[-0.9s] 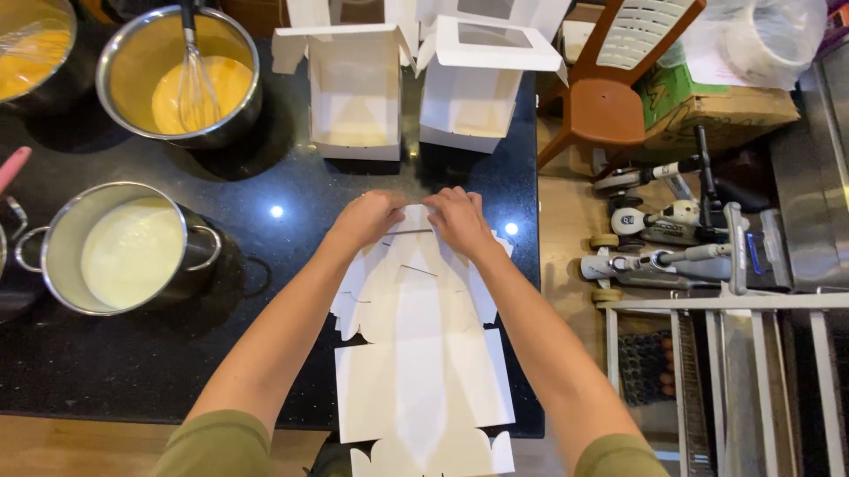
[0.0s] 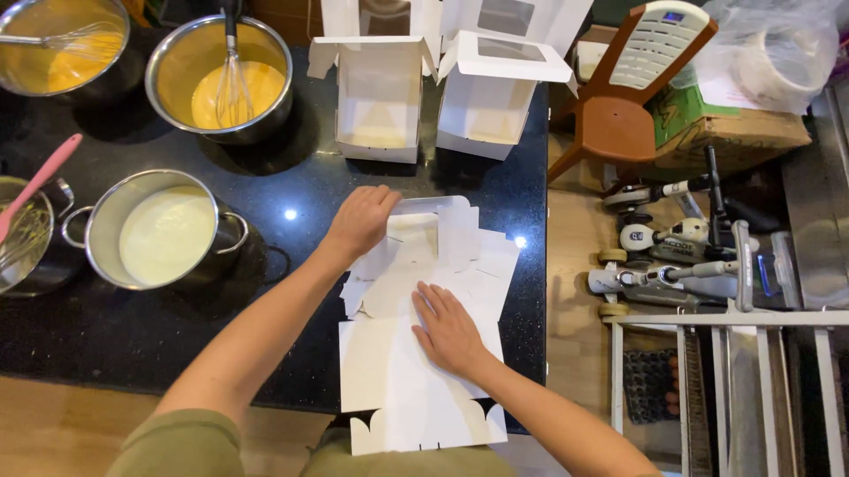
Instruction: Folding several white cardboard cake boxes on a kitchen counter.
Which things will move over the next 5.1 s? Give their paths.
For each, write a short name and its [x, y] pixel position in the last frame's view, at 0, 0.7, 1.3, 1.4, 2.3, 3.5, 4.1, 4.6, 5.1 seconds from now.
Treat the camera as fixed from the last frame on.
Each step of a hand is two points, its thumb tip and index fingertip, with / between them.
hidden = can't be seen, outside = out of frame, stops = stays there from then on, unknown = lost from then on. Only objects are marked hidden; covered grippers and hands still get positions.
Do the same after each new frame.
white cardboard cake box with window: [418, 318] [409, 328] [416, 308] [415, 306] [419, 290] [405, 314] [405, 317] [394, 297] [396, 283]
left hand: [385, 207]/[395, 199] [379, 311]/[394, 298] [368, 360]/[365, 331] [336, 371]/[331, 346] [383, 230]/[355, 207] [362, 300]/[330, 282] [381, 315]/[375, 292] [329, 285]/[327, 284] [361, 283]/[346, 259]
right hand: [415, 330]/[418, 292] [411, 341]/[415, 305] [447, 433]/[425, 404] [438, 415]/[424, 397] [477, 242]/[498, 225] [455, 297]/[486, 272] [450, 302]/[472, 281] [434, 285]/[468, 264] [433, 268]/[446, 245]

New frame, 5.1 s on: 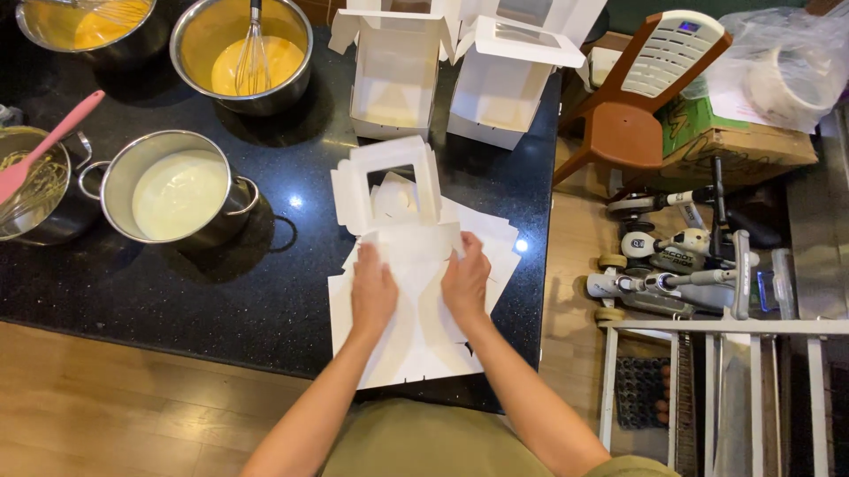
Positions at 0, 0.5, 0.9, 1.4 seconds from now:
left hand: [379, 266]/[365, 242] [385, 280]/[373, 250] [370, 328]/[327, 310] [392, 307]/[382, 282]
right hand: [449, 256]/[463, 235] [425, 278]/[434, 238] [468, 320]/[497, 299] [447, 312]/[465, 279]

